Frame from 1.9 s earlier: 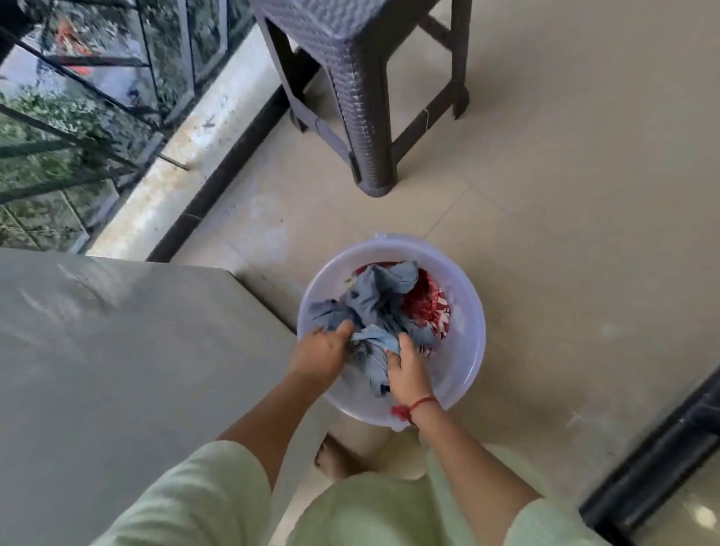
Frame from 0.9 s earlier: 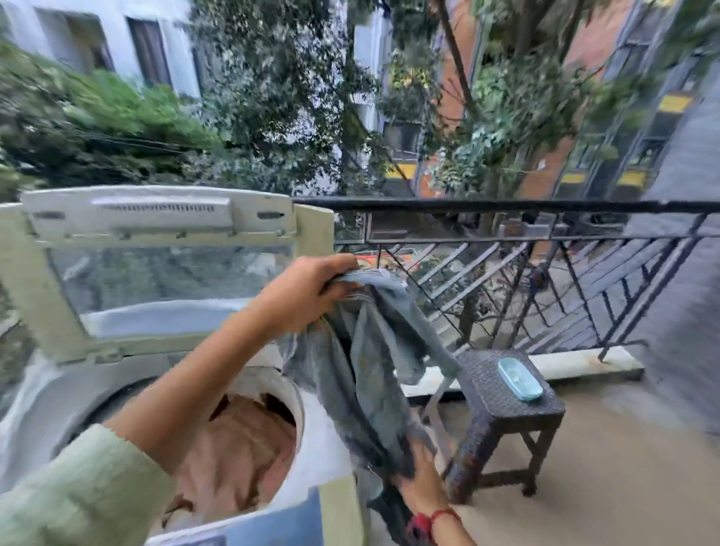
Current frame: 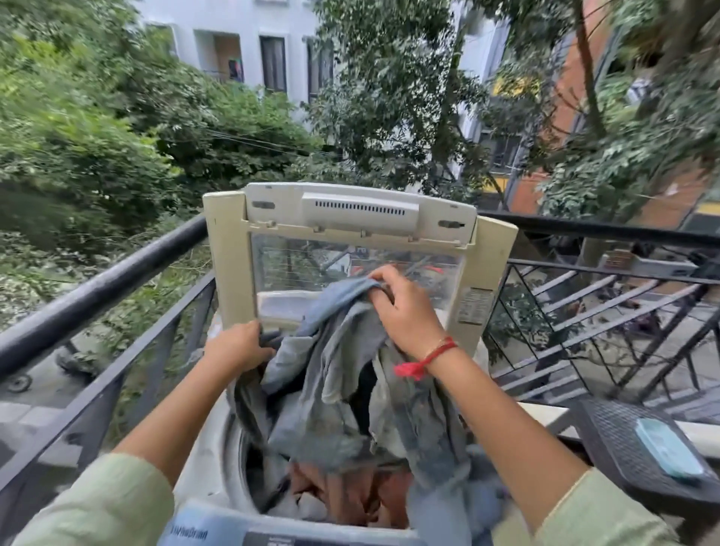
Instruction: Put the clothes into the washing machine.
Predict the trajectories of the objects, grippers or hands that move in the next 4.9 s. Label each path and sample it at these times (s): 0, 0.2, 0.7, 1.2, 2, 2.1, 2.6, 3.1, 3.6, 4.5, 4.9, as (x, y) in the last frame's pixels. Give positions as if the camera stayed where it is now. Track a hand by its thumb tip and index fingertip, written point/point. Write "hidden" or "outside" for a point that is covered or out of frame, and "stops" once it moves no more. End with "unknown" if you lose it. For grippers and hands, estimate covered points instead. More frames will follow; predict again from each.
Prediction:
blue-grey garment: (349, 388) (357, 451) (385, 451) (314, 369) (337, 456) (338, 461) (327, 477) (329, 502) (347, 460) stops
left hand: (271, 349)/(256, 335) (285, 415)/(283, 381) (382, 470)/(384, 436) (257, 347)/(251, 318) (335, 468)/(326, 412) (333, 467)/(324, 416) (310, 474)/(320, 423) (311, 519)/(317, 443) (371, 432)/(366, 416) outside outside
right hand: (365, 286)/(365, 281) (402, 401)/(411, 367) (489, 439)/(479, 422) (345, 355)/(323, 316) (421, 419)/(418, 422) (379, 409)/(375, 412) (349, 498)/(355, 434) (354, 532)/(352, 461) (372, 450)/(373, 436) outside outside

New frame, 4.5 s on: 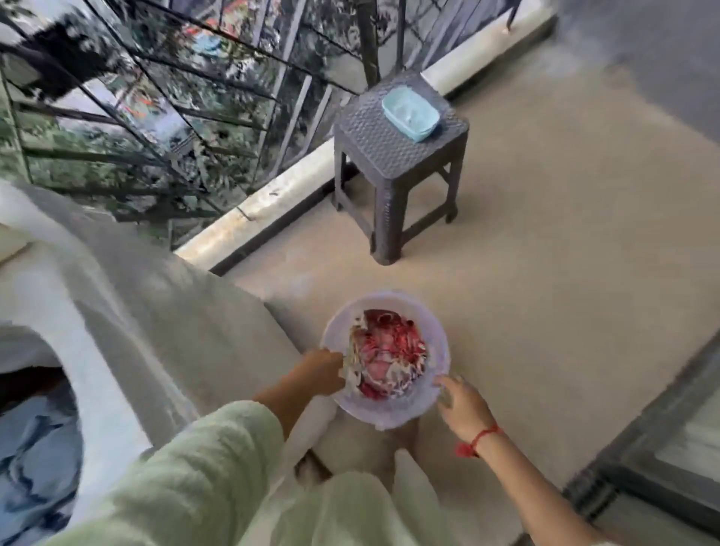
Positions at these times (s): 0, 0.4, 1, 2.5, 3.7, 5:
red patterned curtain: (389, 352) (389, 352) (384, 354) (256, 392) outside (90, 460)
left hand: (346, 373)/(343, 357) (361, 384)/(361, 370) (365, 343)/(370, 327) (11, 197)/(17, 200) outside outside
right hand: (435, 398)/(431, 382) (418, 375)/(410, 365) (395, 351)/(393, 333) unknown

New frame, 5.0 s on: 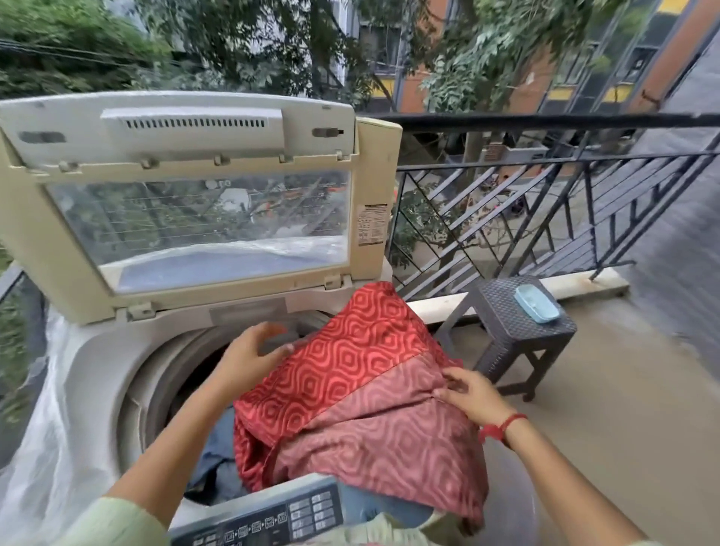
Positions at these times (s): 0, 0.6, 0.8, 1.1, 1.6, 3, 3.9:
red patterned curtain: (366, 411) (275, 331) (259, 366) (296, 394) (291, 390) (272, 342) (309, 398)
left hand: (302, 353)/(295, 332) (144, 296)/(157, 267) (132, 354)/(122, 324) (272, 395)/(264, 321) (213, 363)/(216, 347) (237, 312)/(250, 281) (345, 413)/(347, 341)
right hand: (436, 393)/(437, 375) (335, 359)/(314, 341) (323, 370)/(311, 334) (388, 370)/(383, 346) (392, 366)/(409, 371) (312, 310)/(321, 309) (409, 362)/(410, 354)

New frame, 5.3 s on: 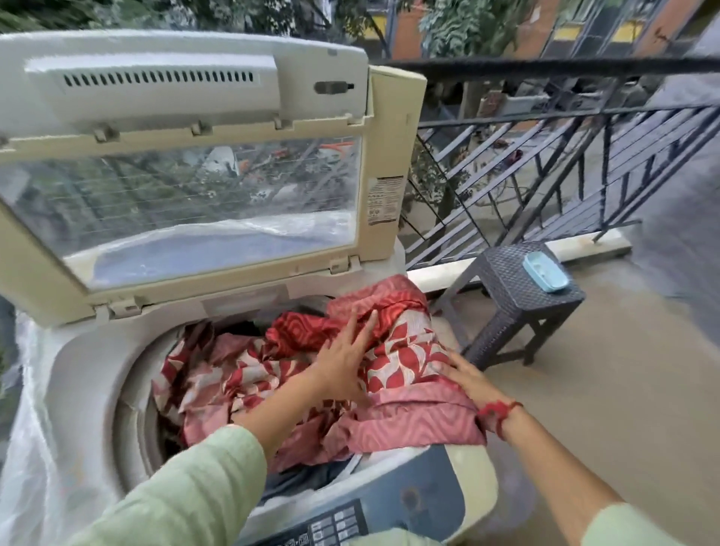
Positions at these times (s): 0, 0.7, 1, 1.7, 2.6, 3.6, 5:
red patterned curtain: (332, 383) (318, 363) (310, 406) (264, 415) (295, 397) (288, 399) hidden
left hand: (366, 409)/(373, 313) (149, 409)/(161, 360) (292, 421)/(276, 307) (284, 416)/(289, 379) (284, 406)/(279, 350) (276, 423)/(259, 357) (486, 439)/(477, 424)
right hand: (428, 370)/(427, 346) (275, 409)/(249, 373) (330, 389)/(315, 354) (324, 417)/(306, 338) (319, 404)/(303, 357) (307, 400)/(307, 360) (532, 488)/(527, 486)

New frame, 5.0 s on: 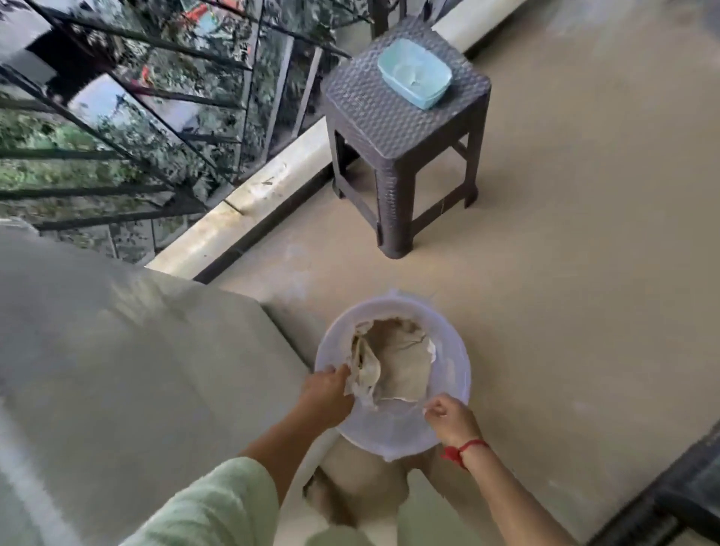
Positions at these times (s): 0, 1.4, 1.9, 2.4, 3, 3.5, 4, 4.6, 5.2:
beige cloth: (394, 360) (412, 377) outside hidden outside outside outside outside outside
left hand: (352, 388)/(347, 364) (368, 402)/(347, 359) (170, 394)/(153, 332) unknown
right hand: (430, 413)/(425, 411) (474, 412)/(467, 399) unknown

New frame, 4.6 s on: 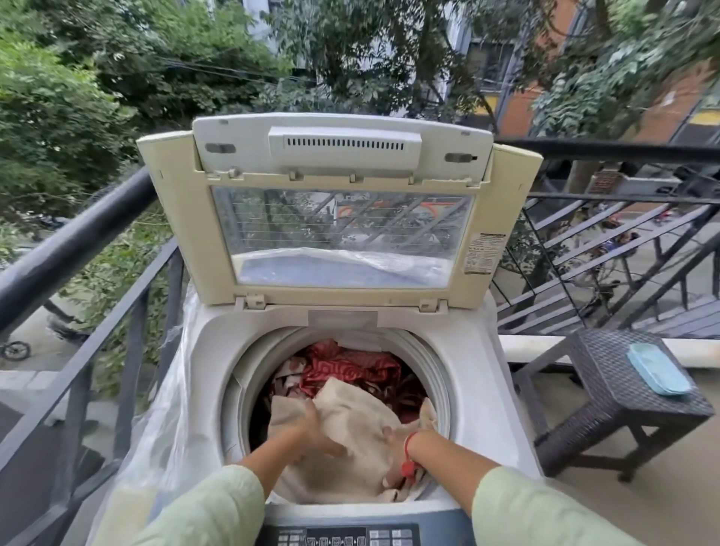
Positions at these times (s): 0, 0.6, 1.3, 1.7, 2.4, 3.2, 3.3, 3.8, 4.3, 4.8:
white shirt: outside outside outside outside outside outside (680, 534) outside (569, 360) (349, 384)
left hand: (349, 452)/(303, 399) (434, 342)/(421, 323) (655, 478)/(644, 449) outside/(544, 527) outside/(487, 532) outside/(570, 515) outside/(598, 504) (686, 401)/(685, 404) (542, 252)/(514, 251) (364, 265)/(333, 243)
right hand: (389, 465)/(392, 428) (518, 390)/(522, 358) outside outside outside outside outside outside (633, 354)/(666, 337) (406, 321)/(370, 306)

